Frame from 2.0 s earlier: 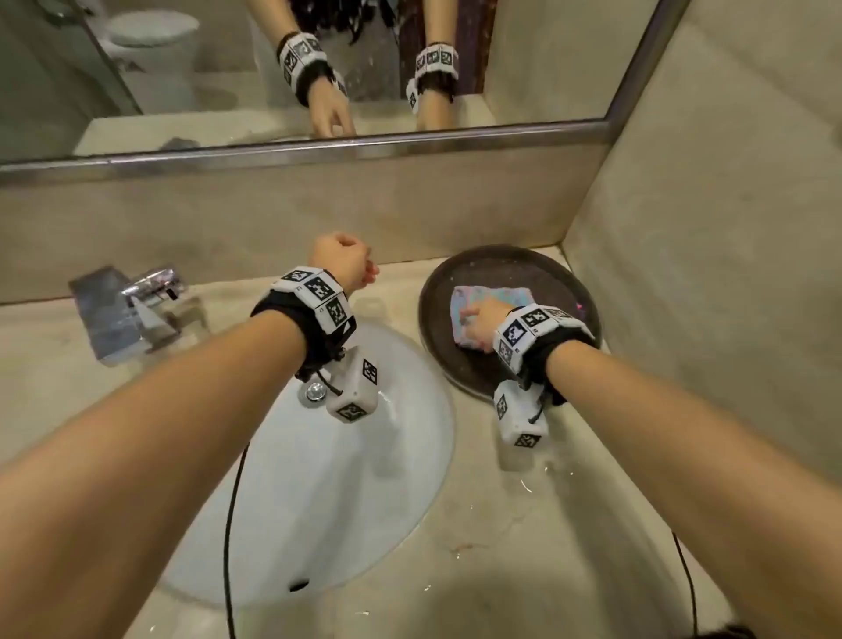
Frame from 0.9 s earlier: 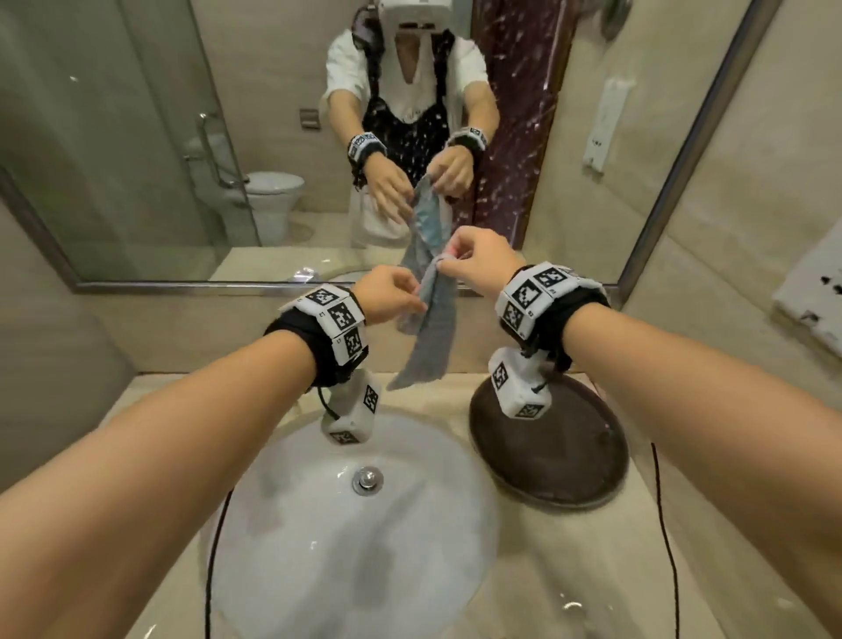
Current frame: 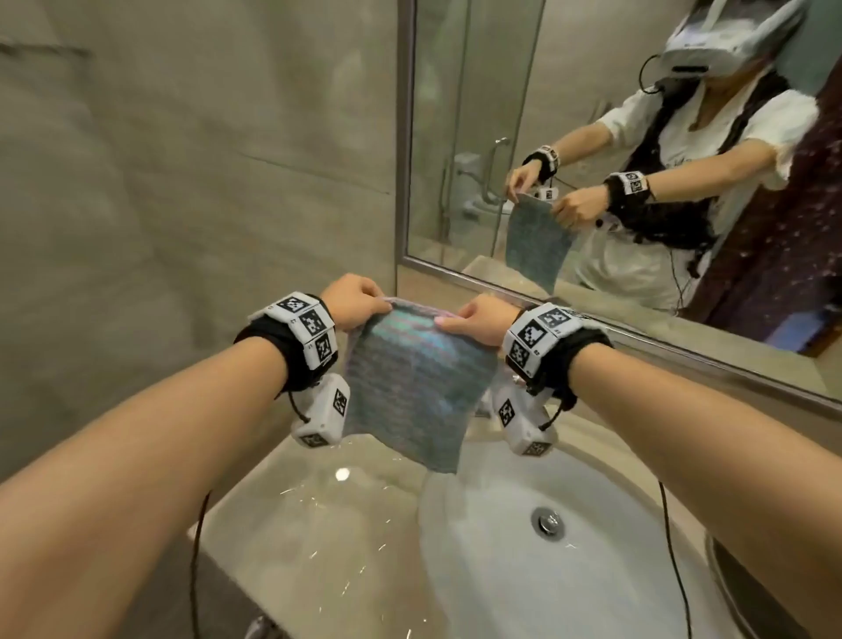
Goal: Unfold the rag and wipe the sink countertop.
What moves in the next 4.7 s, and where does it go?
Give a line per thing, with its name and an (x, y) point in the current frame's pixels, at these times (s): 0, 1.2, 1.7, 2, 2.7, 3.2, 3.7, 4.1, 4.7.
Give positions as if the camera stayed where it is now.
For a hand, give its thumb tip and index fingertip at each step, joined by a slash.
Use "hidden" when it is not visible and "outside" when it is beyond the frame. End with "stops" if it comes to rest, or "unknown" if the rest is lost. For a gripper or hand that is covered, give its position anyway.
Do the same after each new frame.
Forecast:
blue and pink striped rag: (414, 382) (402, 453) (405, 420) (414, 389) (426, 363) (414, 367) (380, 403) (347, 440) (316, 480)
left hand: (389, 304)/(385, 311) (383, 468)/(382, 451) (385, 432)/(389, 405) (396, 401)/(400, 377) (411, 368)/(416, 349) (398, 377)/(403, 358) (360, 419)/(365, 395) (324, 464)/(329, 434) (293, 510)/(296, 475)
right hand: (433, 320)/(456, 347) (418, 477)/(419, 449) (414, 444)/(418, 410) (420, 407)/(429, 382) (428, 379)/(440, 360) (421, 385)/(432, 365) (389, 423)/(398, 397) (361, 461)/(366, 429) (337, 501)/(338, 463)

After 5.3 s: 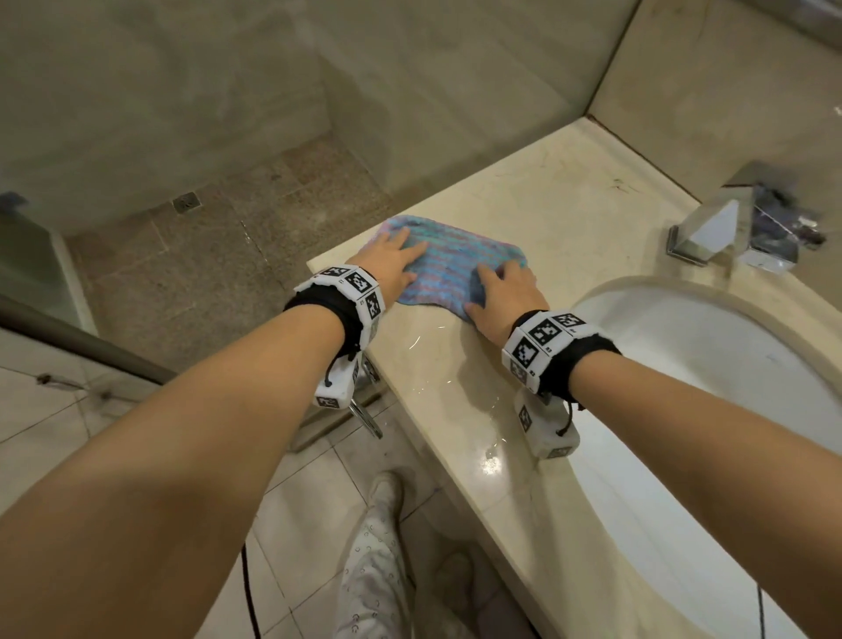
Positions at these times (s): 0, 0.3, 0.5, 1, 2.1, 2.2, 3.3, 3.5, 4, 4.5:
blue and pink striped rag: (449, 264) (432, 265) (426, 269) (437, 296) (475, 359) (475, 361) (499, 398) (500, 399) (527, 482) (542, 503)
left hand: (411, 270)/(418, 237) (396, 284)/(396, 246) (391, 291)/(387, 253) (402, 325)/(400, 283) (443, 399)/(439, 340) (445, 414)/(441, 344) (479, 395)/(492, 360) (473, 413)/(495, 361) (517, 473)/(541, 408) (527, 509)/(553, 434)
right hand: (466, 302)/(479, 266) (462, 307)/(462, 261) (462, 309)/(457, 261) (479, 333)/(471, 285) (513, 408)/(514, 353) (510, 409)/(514, 355) (518, 401)/(548, 362) (481, 438)/(537, 367) (544, 542)/(556, 411) (553, 573)/(618, 476)

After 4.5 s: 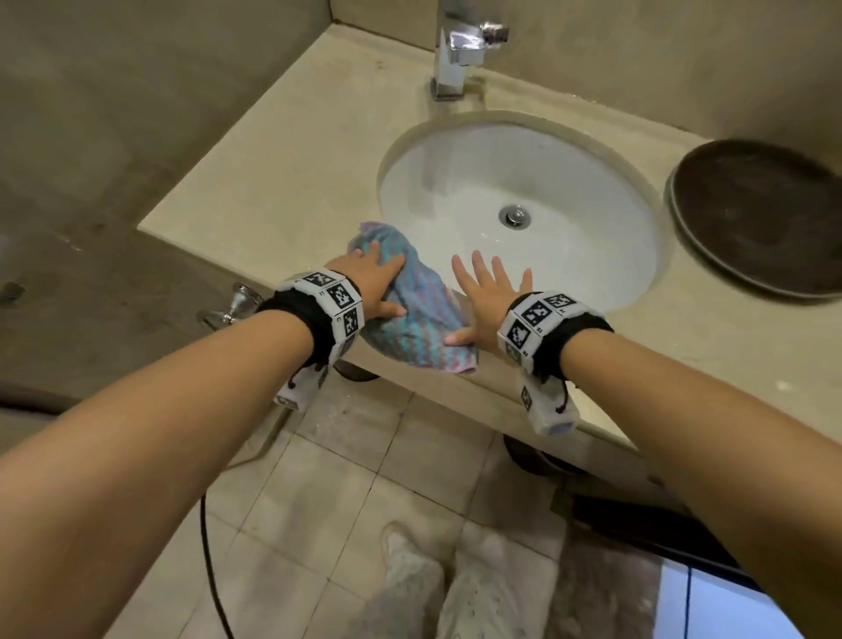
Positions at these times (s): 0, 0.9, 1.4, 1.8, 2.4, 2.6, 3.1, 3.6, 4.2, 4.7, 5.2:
blue and pink striped rag: (414, 303) (607, 359) (661, 352) (729, 332) (755, 325) (769, 344) (661, 376) (447, 317) (355, 241) (349, 168) (369, 113)
left hand: (404, 310)/(402, 255) (554, 344)/(557, 318) (616, 343)/(623, 299) (685, 320)/(671, 291) (720, 319)/(713, 278) (713, 343)/(718, 301) (636, 376)/(647, 332) (414, 320)/(418, 275) (335, 241)/(325, 204) (334, 163)/(325, 135) (357, 101)/(357, 78)
right hand: (441, 341)/(455, 256) (654, 329)/(668, 279) (688, 355)/(716, 324) (822, 338)/(825, 326) (817, 349)/(823, 325) outside/(832, 377) (664, 420)/(699, 416) (498, 328)/(510, 312) (392, 259)/(387, 213) (380, 174)/(365, 151) (374, 116)/(389, 93)

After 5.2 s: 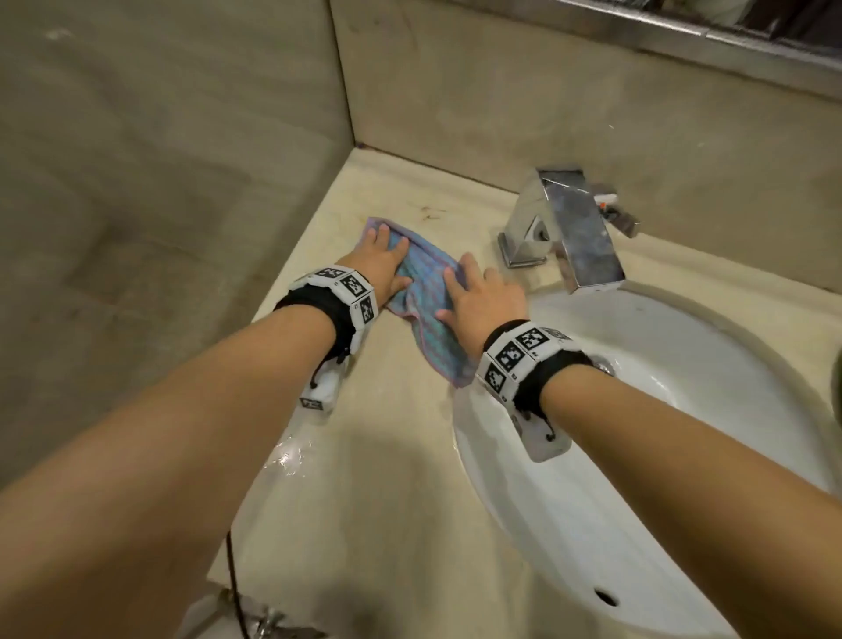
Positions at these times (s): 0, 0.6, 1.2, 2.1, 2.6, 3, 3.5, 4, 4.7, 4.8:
blue and pink striped rag: (424, 290) (421, 221) (443, 273) (757, 259) (719, 270) (659, 255) (639, 258) (746, 282) (791, 301) (789, 307)
left hand: (407, 275)/(401, 234) (401, 213)/(399, 177) (419, 255)/(418, 237) (733, 236)/(702, 232) (699, 298)/(682, 255) (652, 288)/(624, 242) (639, 301)/(605, 249) (748, 332)/(713, 274) (753, 326)/(748, 290) (743, 325)/(745, 294)
right hand: (436, 307)/(449, 263) (429, 251)/(441, 215) (473, 308)/(470, 283) (808, 283)/(792, 255) (746, 329)/(754, 284) (690, 311)/(691, 267) (687, 313)/(675, 273) (804, 330)/(781, 303) (837, 355)/(826, 348) (833, 361)/(822, 352)

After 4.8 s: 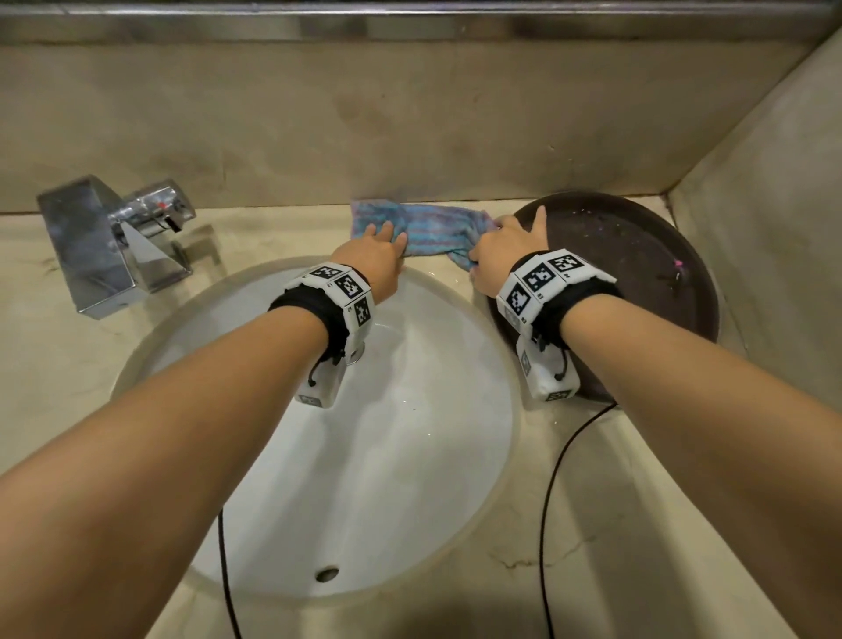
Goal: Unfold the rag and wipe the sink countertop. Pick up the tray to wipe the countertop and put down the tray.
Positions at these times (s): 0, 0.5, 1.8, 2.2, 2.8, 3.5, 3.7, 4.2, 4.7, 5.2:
blue and pink striped rag: (428, 229) (431, 284) (723, 385) (697, 379) (604, 264) (627, 220) (652, 228) (687, 376) (675, 443) (683, 452)
round dark brown tray: (606, 295) (606, 295) (568, 285) (528, 273) (426, 294) (437, 296) (450, 296) (497, 297) (513, 287) (598, 294)
left hand: (396, 261)/(400, 230) (397, 292)/(414, 279) (503, 311)/(489, 319) (445, 275)/(440, 265) (326, 282)/(323, 282) (344, 268)/(341, 268) (358, 270)/(354, 269) (413, 277)/(409, 293) (427, 314)/(419, 303) (514, 316)/(504, 306)
right hand: (472, 265)/(478, 257) (467, 313)/(477, 304) (747, 407)/(761, 381) (719, 387)/(733, 389) (598, 279)/(614, 252) (629, 254)/(645, 221) (642, 274)/(656, 247) (694, 399)/(698, 392) (678, 435)/(667, 406) (680, 436)/(661, 403)

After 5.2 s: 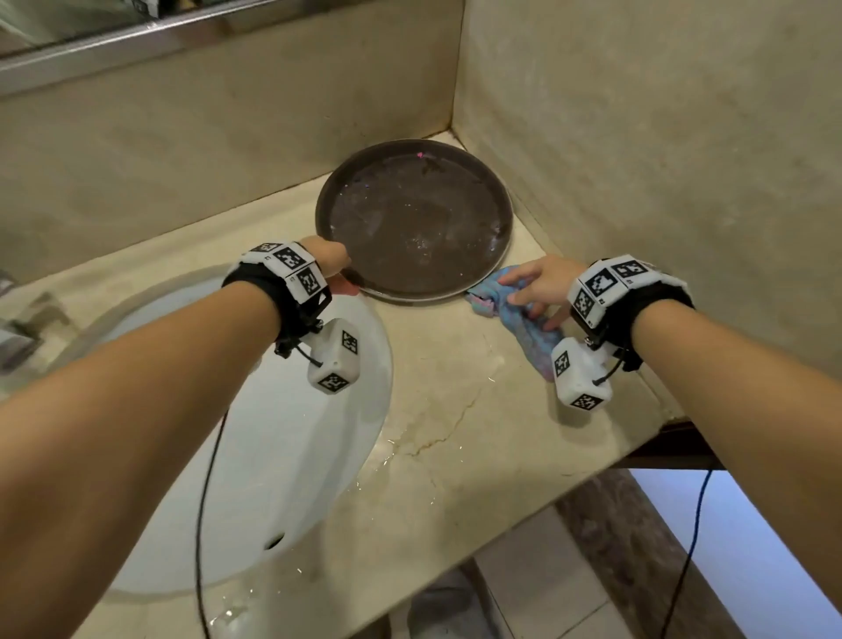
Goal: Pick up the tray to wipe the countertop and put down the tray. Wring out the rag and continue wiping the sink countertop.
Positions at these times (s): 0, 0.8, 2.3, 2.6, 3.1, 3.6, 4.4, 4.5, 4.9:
blue and pink striped rag: (517, 312) (391, 380) (108, 349) (137, 337) (150, 343) (172, 303) (211, 278) (214, 271) (208, 239)
left hand: (351, 262)/(347, 260) (271, 340)/(272, 347) (142, 363)/(119, 337) (143, 363)/(148, 353) (123, 354)/(136, 349) (142, 320)/(136, 299) (121, 248)/(137, 250) (127, 261)/(129, 259) (148, 253)/(152, 235)
right hand: (508, 300)/(492, 284) (380, 367)/(370, 343) (115, 349)/(82, 320) (137, 330)/(148, 323) (153, 351)/(173, 353) (187, 333)/(180, 291) (241, 285)/(244, 284) (236, 266)/(247, 272) (246, 232)/(243, 218)

